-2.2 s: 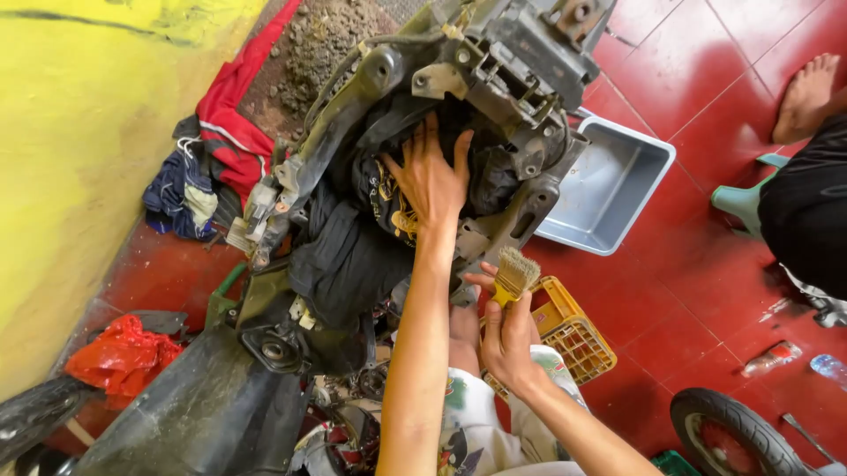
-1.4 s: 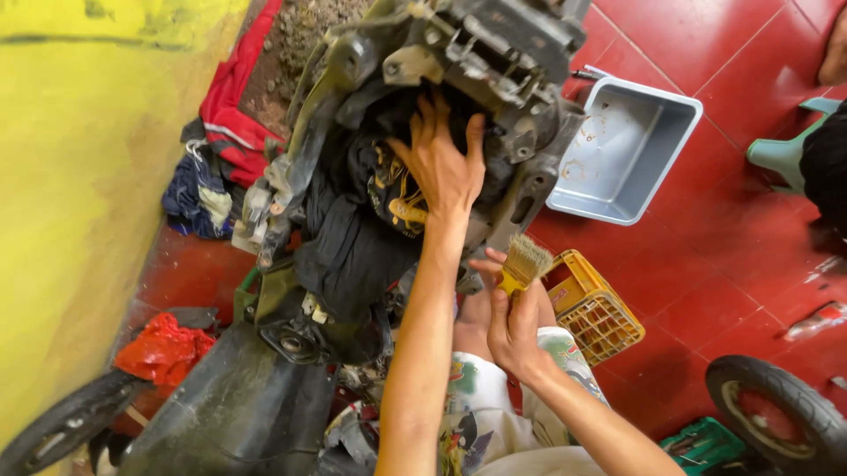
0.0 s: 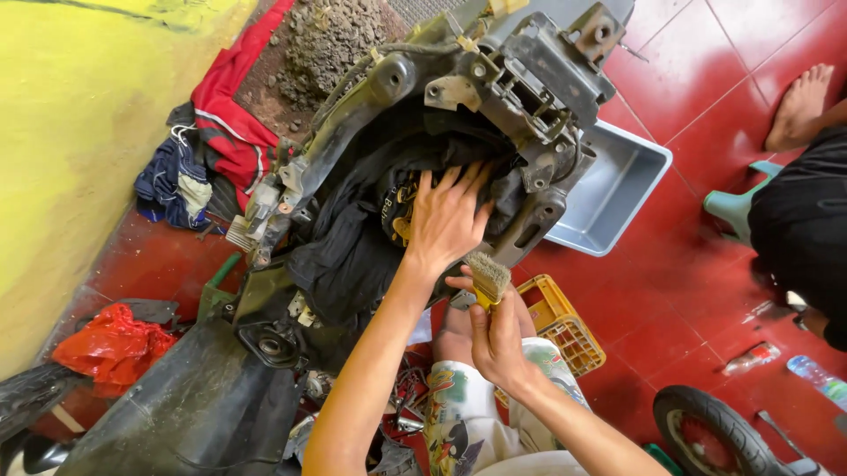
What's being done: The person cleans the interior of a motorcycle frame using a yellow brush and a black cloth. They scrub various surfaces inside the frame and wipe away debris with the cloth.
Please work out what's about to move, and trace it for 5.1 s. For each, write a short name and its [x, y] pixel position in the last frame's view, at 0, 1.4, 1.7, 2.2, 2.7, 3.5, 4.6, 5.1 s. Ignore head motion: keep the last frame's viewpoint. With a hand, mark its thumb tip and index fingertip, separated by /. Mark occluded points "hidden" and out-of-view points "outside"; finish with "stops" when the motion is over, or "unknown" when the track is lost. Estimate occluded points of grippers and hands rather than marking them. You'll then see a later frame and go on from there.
yellow paintbrush: [488, 294] [491, 293] [506, 282] [487, 306] [489, 313] [515, 321] [517, 329] [534, 323]
black cloth with gold print: [390, 218] [383, 214] [387, 212] [377, 225] [367, 242] [357, 242] [260, 309] [372, 162]
left hand: [493, 201]/[490, 169] [486, 185]/[484, 146] [488, 172]/[468, 131] [428, 236]/[408, 222] [407, 216]/[388, 186] [392, 233]/[376, 217] [214, 365]/[270, 359] [349, 255]/[320, 234]
right hand: [479, 305]/[483, 265] [482, 306]/[486, 263] [495, 304]/[504, 262] [488, 322]/[477, 309] [488, 331]/[487, 329] [514, 338]/[513, 334] [514, 346]/[510, 335] [529, 343]/[530, 340]

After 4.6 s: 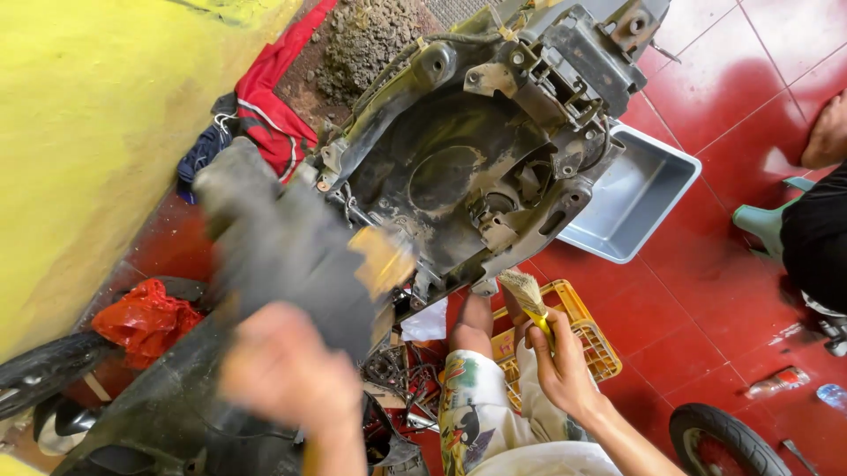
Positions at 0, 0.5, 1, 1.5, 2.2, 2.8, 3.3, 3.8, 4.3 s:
yellow paintbrush: [537, 315] [554, 311] [551, 315] [540, 322] [580, 315] [576, 309] [524, 275] [521, 241] [514, 203]
black cloth with gold print: [304, 264] [406, 148] [331, 239] [332, 371] [404, 200] [400, 207] [405, 206] [405, 208] [399, 212]
left hand: [264, 309]/[310, 312] [379, 235]/[353, 213] [256, 355]/[260, 368] [322, 457]/[319, 435] [531, 180]/[510, 155] [503, 178]/[507, 147] [491, 166]/[482, 122] [515, 156]/[517, 129] [509, 156]/[514, 126]
right hand: [533, 331]/[530, 321] [548, 330]/[549, 327] [545, 333]/[547, 331] [536, 337]/[535, 329] [575, 330]/[572, 333] [570, 325]/[565, 324] [520, 291]/[513, 279] [520, 259]/[507, 248] [514, 227]/[507, 219]

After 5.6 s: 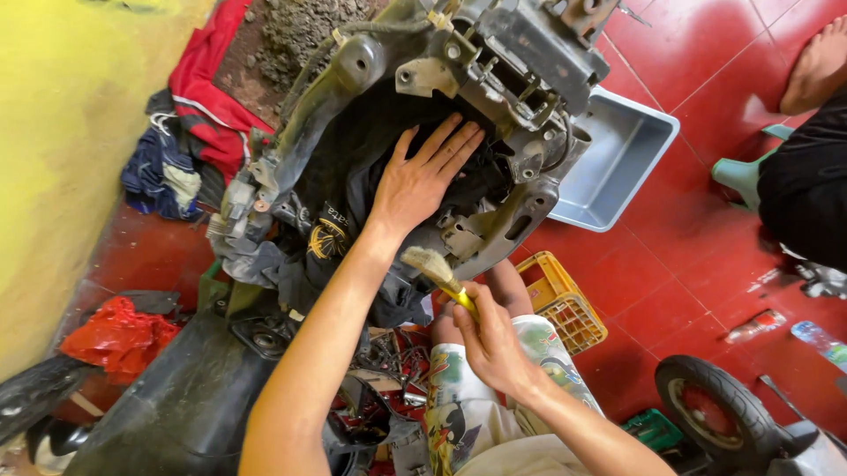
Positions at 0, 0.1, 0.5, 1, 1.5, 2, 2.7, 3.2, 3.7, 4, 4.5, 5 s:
yellow paintbrush: [455, 291] [450, 294] [457, 286] [451, 283] [470, 273] [462, 225] [382, 217] [386, 229] [385, 204] [435, 155] [435, 187] [465, 154]
black cloth with gold print: [364, 212] [365, 205] [363, 228] [361, 230] [354, 238] [319, 266] [316, 265] [308, 268] [301, 278] [308, 277] [316, 273] [316, 270]
left hand: [448, 168]/[478, 135] [431, 175]/[468, 151] [417, 202]/[438, 173] [421, 210]/[442, 183] [387, 234]/[403, 208] [338, 290]/[335, 264] [319, 267]/[328, 262] [296, 266]/[315, 270] [287, 276]/[308, 276] [292, 274]/[311, 273] [299, 267]/[316, 265] [301, 265]/[316, 266]
right hand: [456, 309]/[450, 299] [453, 312]/[449, 305] [458, 304]/[450, 296] [456, 300]/[445, 292] [477, 294]/[469, 275] [484, 235]/[483, 214] [374, 217]/[377, 214] [382, 234]/[382, 235] [390, 207]/[387, 205] [424, 163]/[431, 157] [439, 177]/[438, 173] [462, 153]/[471, 156]

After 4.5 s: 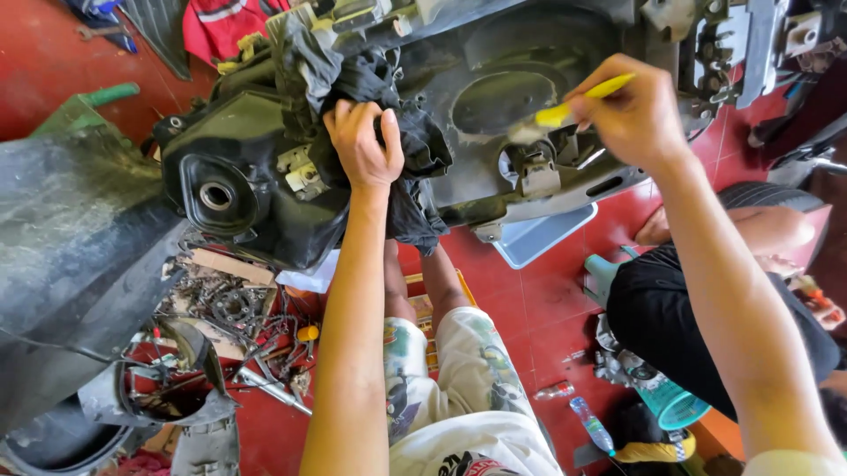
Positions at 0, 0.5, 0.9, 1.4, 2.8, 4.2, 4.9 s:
yellow paintbrush: [562, 112] [607, 98] [550, 129] [490, 150] [482, 149] [492, 124] [486, 135]
left hand: [386, 112]/[383, 128] [388, 111]/[381, 128] [371, 100]/[371, 123] [358, 94]/[365, 118] [368, 99]/[369, 121] stops
right hand: [573, 106]/[578, 100] [601, 97]/[615, 101] [551, 128]/[558, 127] [493, 151]/[495, 148] [478, 145]/[491, 143] [490, 127]/[502, 123] [492, 142]/[482, 132]

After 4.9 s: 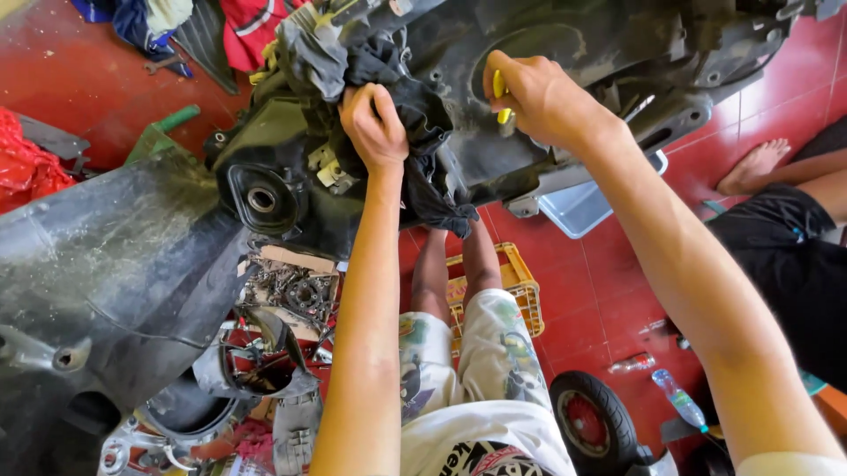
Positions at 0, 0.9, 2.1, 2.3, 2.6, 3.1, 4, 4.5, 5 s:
yellow paintbrush: [503, 106] [496, 103] [501, 78] [498, 106] [495, 122] [489, 137] [505, 115] [498, 124] [627, 81]
black cloth with gold print: [397, 116] [393, 113] [390, 110] [394, 111] [394, 114] [399, 115] [394, 109] [396, 114] [430, 106]
left hand: [375, 87]/[384, 108] [374, 89]/[384, 107] [373, 92]/[383, 110] [373, 90]/[382, 111] [372, 91]/[381, 113] [374, 91]/[382, 113] [373, 88]/[384, 111] [373, 86]/[385, 112] [518, 74]/[522, 24]
right hand: [511, 112]/[498, 104] [497, 102]/[499, 93] [497, 76]/[521, 74] [498, 89]/[523, 89] [491, 107]/[515, 105] [482, 116]/[505, 109] [498, 116]/[513, 96] [500, 102]/[512, 92] [649, 104]/[659, 108]

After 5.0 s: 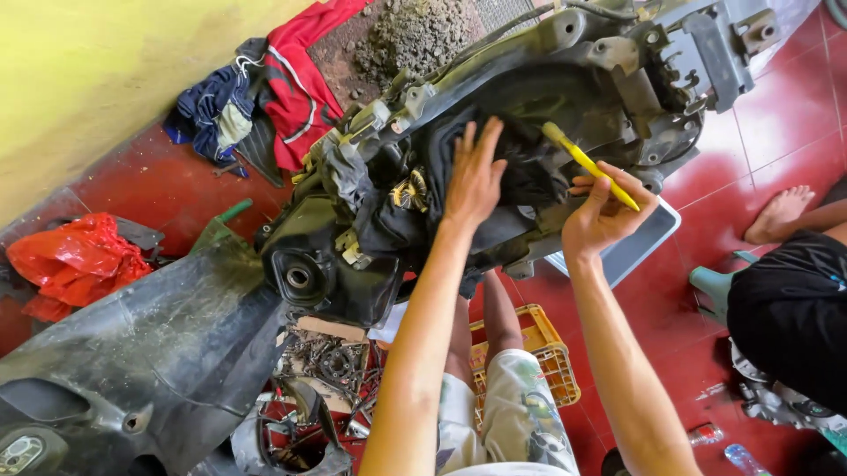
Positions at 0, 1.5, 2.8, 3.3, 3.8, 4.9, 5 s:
yellow paintbrush: [588, 164] [439, 116] [496, 127] [483, 123] [464, 142] [479, 152] [473, 168]
black cloth with gold print: [437, 192] [423, 229] [428, 219] [426, 230] [425, 229] [424, 242] [370, 222]
left hand: [506, 162]/[503, 127] [498, 270]/[486, 263] [497, 271]/[490, 256] [493, 269]/[486, 259] [490, 267]/[482, 254] [404, 257]/[417, 248] [347, 262]/[355, 248]
right hand: [609, 180]/[618, 182] [465, 114]/[442, 113] [512, 142]/[511, 131] [498, 131]/[491, 124] [464, 151]/[474, 127] [480, 144]/[480, 145] [473, 151]/[473, 153]

